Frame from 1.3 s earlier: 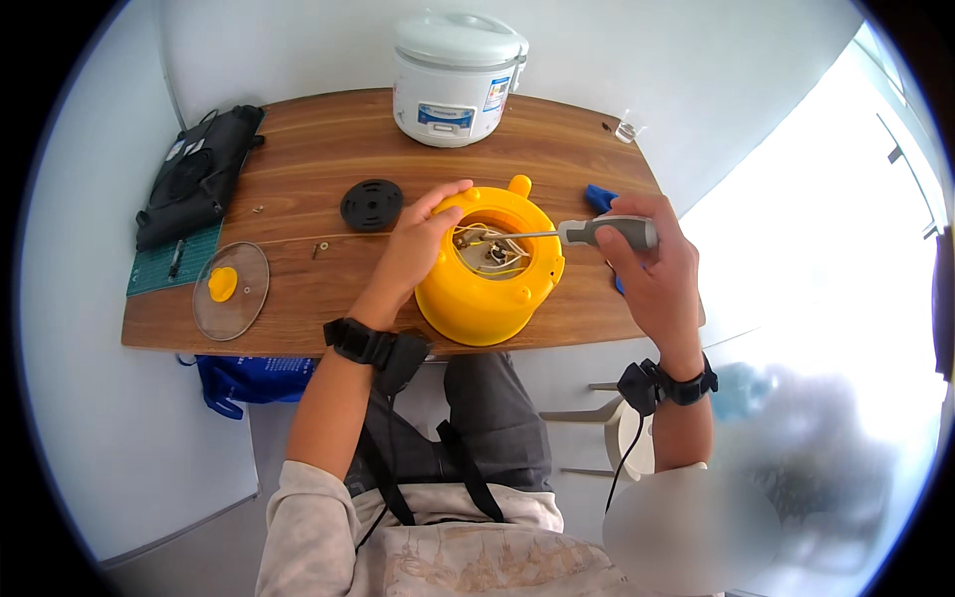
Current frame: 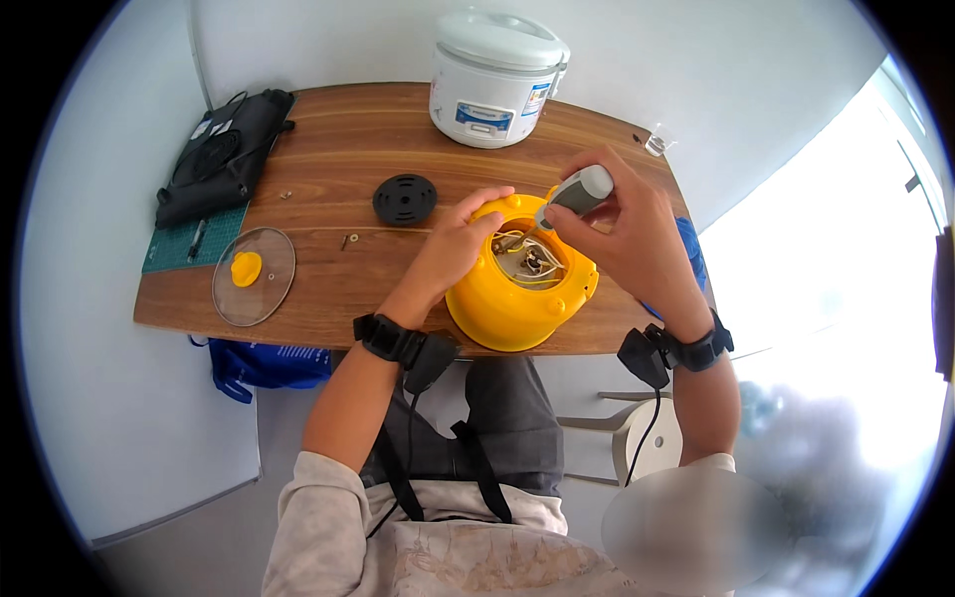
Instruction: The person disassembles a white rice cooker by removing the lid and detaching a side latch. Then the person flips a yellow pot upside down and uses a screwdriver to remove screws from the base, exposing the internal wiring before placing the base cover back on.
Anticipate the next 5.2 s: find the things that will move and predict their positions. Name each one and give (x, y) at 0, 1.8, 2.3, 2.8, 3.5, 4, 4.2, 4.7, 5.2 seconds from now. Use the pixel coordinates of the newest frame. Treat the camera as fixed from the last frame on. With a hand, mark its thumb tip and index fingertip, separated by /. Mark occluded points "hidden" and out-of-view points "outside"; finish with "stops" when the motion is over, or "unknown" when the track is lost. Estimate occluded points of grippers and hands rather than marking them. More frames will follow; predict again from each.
gray-handled screwdriver: (564, 203) (606, 270) (603, 257) (582, 251) (559, 269) (566, 259) (565, 259) (567, 263) (561, 272)
left hand: (497, 215)/(512, 195) (475, 188)/(492, 188) (473, 181)/(483, 186) (473, 184)/(486, 187) (474, 186)/(489, 188) (474, 185)/(457, 196) (477, 189)/(453, 197) stops
right hand: (549, 218)/(567, 177) (593, 287)/(628, 260) (595, 268)/(627, 243) (570, 264)/(603, 243) (549, 287)/(584, 271) (560, 277)/(588, 257) (560, 276)/(588, 255) (565, 277)/(592, 261) (559, 286)/(586, 270)

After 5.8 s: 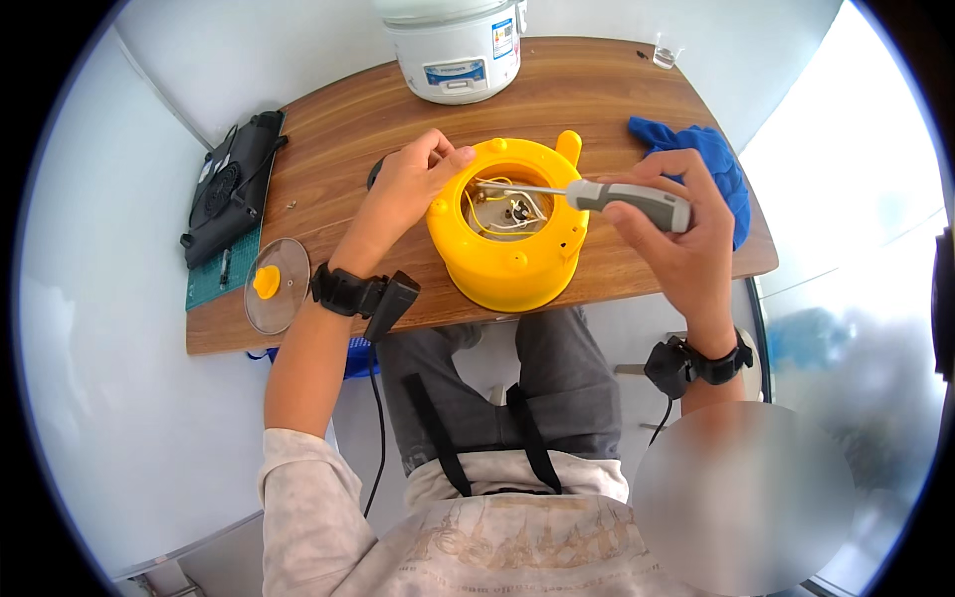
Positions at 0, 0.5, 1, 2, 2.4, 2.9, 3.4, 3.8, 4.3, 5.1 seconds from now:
gray-handled screwdriver: (604, 197) (603, 167) (555, 150) (569, 153) (708, 160) (752, 228) (741, 239) (745, 253) (730, 246) (596, 170)
round black base cover: (376, 173) (376, 173) (376, 173) (376, 173) (405, 171) (403, 166) (503, 191) (515, 202) (508, 197) (500, 202)
left hand: (473, 150)/(452, 165) (475, 153)/(460, 162) (474, 154)/(464, 162) (453, 142)/(449, 147) (423, 185)/(397, 149) (428, 181)/(396, 144) (526, 239)/(510, 153) (538, 241)/(515, 173) (510, 211)/(510, 170) (499, 230)/(498, 177)
right hand: (600, 211)/(632, 174) (584, 149)/(622, 119) (526, 150)/(560, 105) (558, 157)/(583, 116) (723, 162)/(752, 148) (771, 227)/(791, 216) (765, 235)/(778, 220) (766, 248)/(778, 233) (749, 241)/(764, 224) (556, 188)/(582, 159)

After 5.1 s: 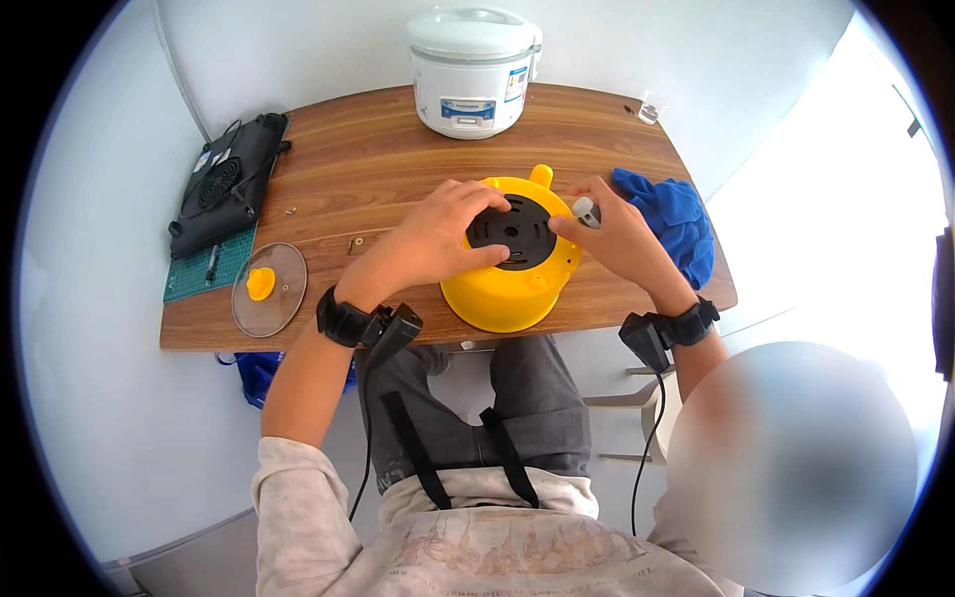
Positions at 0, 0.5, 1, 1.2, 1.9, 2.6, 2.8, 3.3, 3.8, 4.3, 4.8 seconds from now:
yellow electric pot: (507, 257) (507, 257) (503, 257) (503, 257) (487, 256) stops
gray-handled screwdriver: (586, 212) (573, 217) (564, 217) (564, 221) (557, 223) (553, 223) stops
round black base cover: (512, 231) (508, 235) (500, 238) (499, 240) (486, 241) stops
small metal washer: (358, 240) (358, 240) (358, 240) (358, 240) (365, 224) (373, 206) (407, 201) (482, 227) stops
left hand: (501, 257)/(502, 210) (499, 262)/(499, 223) (488, 271)/(486, 249) (486, 271)/(482, 257) (358, 252)/(359, 245) (366, 211)/(366, 210) (401, 209)/(400, 205) (474, 242)/(475, 233) (473, 243)/(477, 234) (470, 251)/(478, 242) (467, 257)/(473, 246)
right hand: (553, 224)/(574, 202) (537, 236)/(555, 207) (529, 242)/(545, 209) (527, 244)/(544, 209) (518, 239)/(535, 202) stops

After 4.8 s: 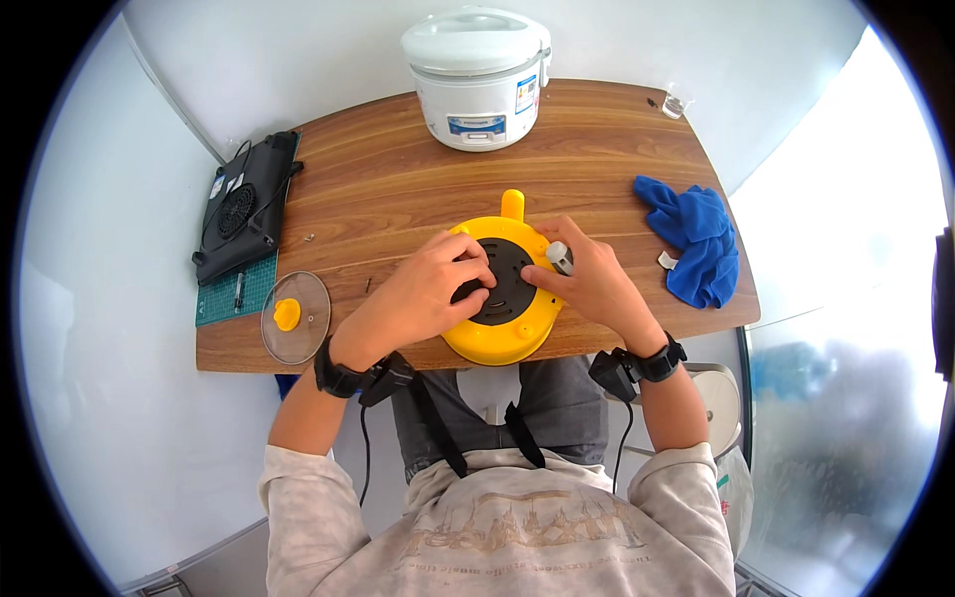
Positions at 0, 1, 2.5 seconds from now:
long dark screw: (369, 284) (369, 284) (466, 269)
left hand: (479, 298)/(485, 285) (486, 287)/(460, 218) (460, 274)/(460, 262)

